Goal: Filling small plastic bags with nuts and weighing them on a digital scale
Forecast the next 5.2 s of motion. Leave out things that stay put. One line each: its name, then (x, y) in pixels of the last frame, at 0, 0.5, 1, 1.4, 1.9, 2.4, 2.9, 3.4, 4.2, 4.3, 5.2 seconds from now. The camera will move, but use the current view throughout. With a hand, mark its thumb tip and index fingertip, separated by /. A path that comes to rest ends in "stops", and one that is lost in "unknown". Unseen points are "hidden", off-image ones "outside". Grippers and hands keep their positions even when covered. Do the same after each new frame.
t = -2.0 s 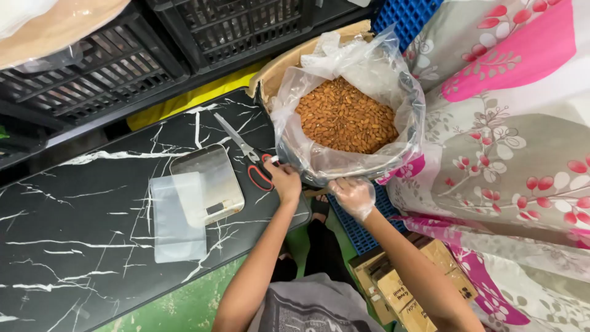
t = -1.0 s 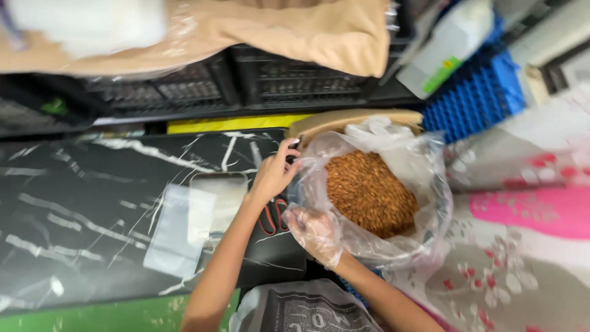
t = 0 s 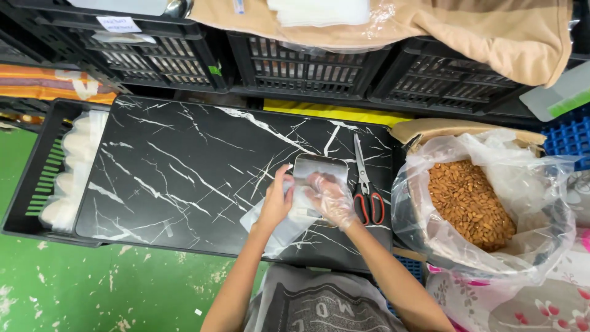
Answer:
small translucent plastic pouch: (284, 218) (311, 180) (362, 193) (391, 191) (414, 193) (415, 194) (439, 182) (467, 180) (470, 209) (461, 203) (468, 185)
left hand: (292, 190)/(288, 166) (318, 196)/(296, 183) (410, 224)/(388, 201) (419, 219)/(398, 198) (432, 214)/(417, 198) (445, 224)/(447, 216) (469, 210)/(465, 199) (482, 230)/(484, 226) (446, 172)/(439, 151) (432, 164)/(423, 146) (481, 222)/(507, 178)
right hand: (305, 188)/(307, 182) (315, 220)/(322, 181) (407, 210)/(399, 194) (413, 220)/(417, 193) (452, 209)/(434, 192) (434, 219)/(433, 216) (472, 220)/(470, 214) (440, 221)/(434, 216) (456, 233)/(450, 224) (471, 249)/(463, 239) (489, 198)/(483, 187)

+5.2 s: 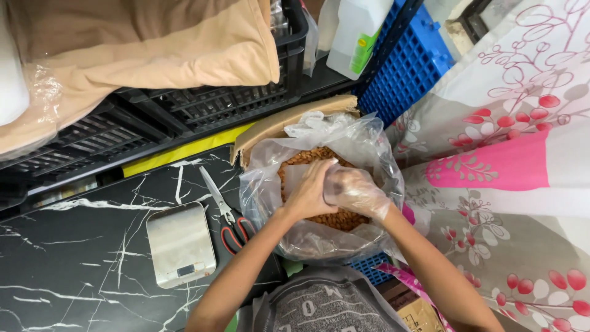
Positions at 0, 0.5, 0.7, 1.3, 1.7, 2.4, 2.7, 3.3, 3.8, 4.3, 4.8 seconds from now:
small translucent plastic pouch: (309, 183) (309, 180) (310, 181) (318, 178) (321, 181) (309, 188) (313, 183) (312, 187) (309, 186) (316, 174) (305, 184)
left hand: (336, 210)/(336, 162) (318, 203)/(301, 159) (319, 206)/(301, 160) (327, 204)/(310, 156) (329, 208)/(314, 159) (313, 214)/(298, 165) (321, 209)/(304, 161) (320, 212)/(302, 165) (317, 212)/(298, 164) (327, 197)/(306, 154) (315, 209)/(292, 162)
right hand: (320, 193)/(315, 183) (323, 181)/(324, 169) (314, 218)/(317, 192) (331, 183)/(331, 167) (321, 169)/(326, 164) (310, 232)/(315, 215) (327, 196)/(332, 179) (333, 171)/(333, 177) (319, 226)/(325, 230) (328, 177)/(341, 159) (319, 166)/(320, 165)

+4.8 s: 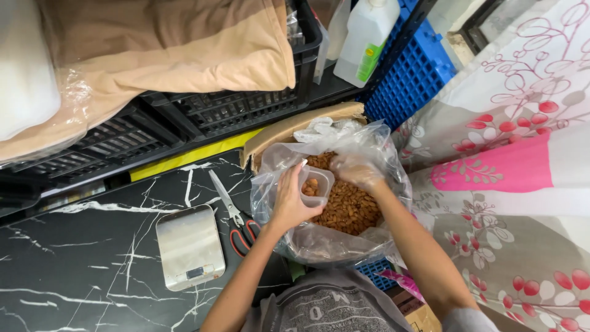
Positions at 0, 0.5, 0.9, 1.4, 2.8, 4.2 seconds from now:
small translucent plastic pouch: (314, 186) (317, 188) (325, 182) (323, 187) (168, 251) (168, 251)
left hand: (324, 211)/(302, 164) (326, 213)/(305, 165) (331, 207)/(317, 160) (320, 211)/(312, 160) (139, 279)/(92, 274) (118, 293)/(86, 311)
right hand: (329, 168)/(329, 167) (332, 243)/(327, 220) (333, 178)/(341, 177) (325, 219)/(327, 200) (188, 243)/(176, 231) (279, 166)/(271, 169)

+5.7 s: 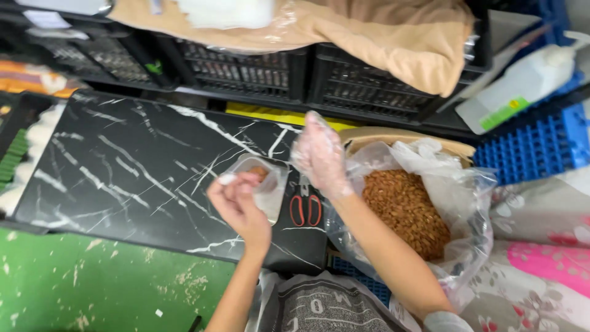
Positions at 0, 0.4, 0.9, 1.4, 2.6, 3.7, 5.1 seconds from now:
left hand: (242, 183)/(231, 176) (185, 185)/(185, 170) (195, 185)/(192, 171) (367, 238)/(376, 222) (284, 201)/(287, 196) (352, 205)/(356, 197) (209, 171)/(201, 160)
right hand: (304, 117)/(306, 154) (247, 119)/(236, 155) (274, 105)/(257, 142) (379, 192)/(380, 189) (291, 101)/(299, 128) (404, 176)/(405, 173) (240, 135)/(256, 153)

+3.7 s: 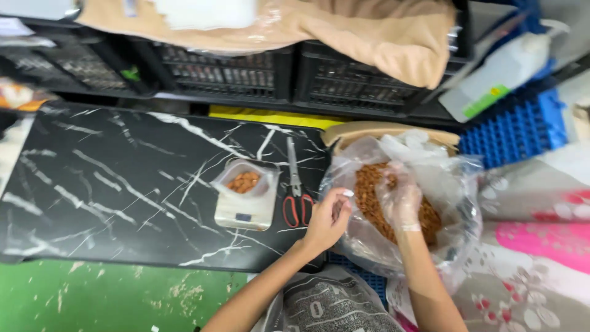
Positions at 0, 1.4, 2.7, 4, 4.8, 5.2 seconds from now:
small translucent plastic pouch: (244, 182) (244, 182) (244, 182) (183, 175) (172, 170) (164, 177)
left hand: (346, 203)/(350, 195) (198, 181)/(189, 171) (385, 172)/(379, 154) (143, 167)/(134, 148) (153, 168)/(149, 155) (137, 170)/(132, 162)
right hand: (394, 169)/(394, 167) (228, 143)/(246, 160) (417, 167)/(414, 162) (186, 152)/(188, 151) (156, 165)/(167, 166) (141, 166)/(144, 171)

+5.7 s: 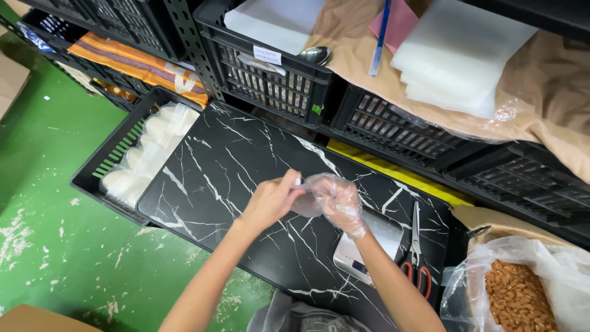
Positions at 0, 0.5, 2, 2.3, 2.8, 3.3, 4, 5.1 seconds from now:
small translucent plastic pouch: (308, 197) (291, 172) (285, 168) stops
small translucent plastic pouch: hidden hidden (468, 266) (533, 302) (532, 301) (556, 315) (531, 302) (527, 300)
left hand: (300, 191)/(295, 180) (269, 162)/(264, 146) (437, 241)/(428, 218) (514, 308)/(500, 283) outside/(533, 309) outside/(529, 309) outside/(541, 330) (535, 321)/(532, 310)
right hand: (314, 187)/(310, 190) (314, 164)/(315, 162) (495, 261)/(493, 249) (549, 309)/(562, 301) outside/(536, 321) outside (532, 327)/(524, 322) (537, 322)/(531, 317)

